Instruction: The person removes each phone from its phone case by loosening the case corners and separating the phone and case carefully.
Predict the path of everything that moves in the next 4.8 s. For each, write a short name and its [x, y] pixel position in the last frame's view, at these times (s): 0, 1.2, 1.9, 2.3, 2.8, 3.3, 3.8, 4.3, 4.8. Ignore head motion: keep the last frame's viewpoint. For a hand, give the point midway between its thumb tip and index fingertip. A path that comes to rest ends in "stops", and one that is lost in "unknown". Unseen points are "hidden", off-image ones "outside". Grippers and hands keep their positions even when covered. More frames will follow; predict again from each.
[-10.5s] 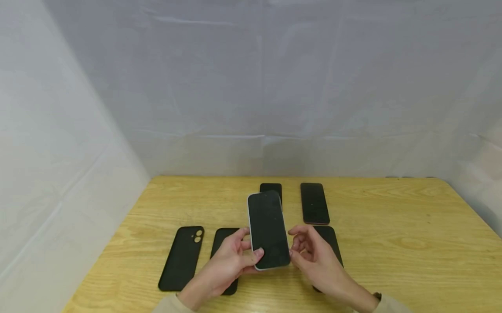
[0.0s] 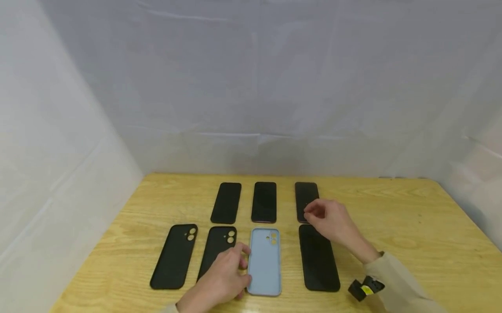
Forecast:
light blue phone case: [264, 262] [262, 251] stops
pink-edged smartphone: [318, 257] [318, 257] [318, 257] [318, 257] [323, 254] [322, 257] [322, 257] [317, 252] [312, 240]
black phone case: [318, 257] [318, 257] [318, 257] [318, 257] [323, 254] [322, 257] [322, 257] [317, 252] [312, 240]
left hand: [245, 263] [316, 252] [317, 248] [319, 250] [314, 245] [314, 269] [313, 270] [306, 263] [302, 252]
right hand: [297, 212] [316, 215] [320, 216] [324, 217] [324, 217] [327, 219] [329, 220] [327, 218] [317, 213]

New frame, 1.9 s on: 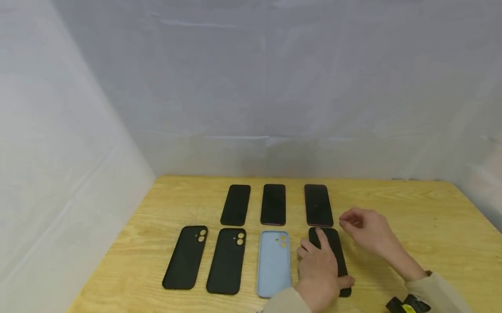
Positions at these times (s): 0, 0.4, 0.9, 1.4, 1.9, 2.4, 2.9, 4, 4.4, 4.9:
pink-edged smartphone: [333, 256] [333, 256] [333, 258] [332, 261] [332, 261] [327, 255] [322, 243] [319, 259] [320, 262] [319, 264]
black phone case: [333, 256] [333, 256] [333, 258] [332, 261] [332, 261] [327, 255] [322, 243] [319, 259] [320, 262] [319, 264]
left hand: [327, 251] [329, 253] [324, 248] [324, 272] [323, 273] [316, 266] [312, 255] [302, 266] [302, 270] [300, 274]
right hand: [330, 219] [334, 220] [334, 220] [338, 222] [340, 223] [337, 221] [327, 216] [325, 229] [327, 238] [332, 244]

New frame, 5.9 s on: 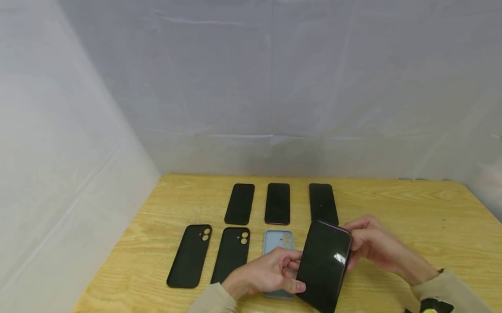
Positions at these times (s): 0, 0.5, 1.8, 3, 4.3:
pink-edged smartphone: [324, 265] [317, 252] [307, 231] [308, 227] [307, 225]
black phone case: [324, 265] [317, 253] [307, 233] [308, 229] [308, 227]
left hand: [304, 272] [301, 261] [296, 242] [296, 237] [295, 236]
right hand: [335, 242] [329, 228] [311, 255] [314, 244] [313, 236]

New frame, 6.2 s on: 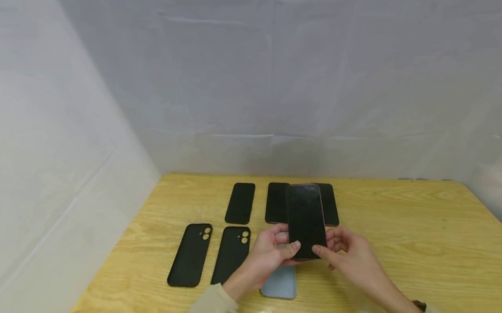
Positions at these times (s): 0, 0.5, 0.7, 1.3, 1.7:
black phone case: [305, 223] [305, 222] [304, 223] [298, 223] [291, 222]
left hand: [293, 233] [291, 230] [290, 230] [285, 231] [283, 229]

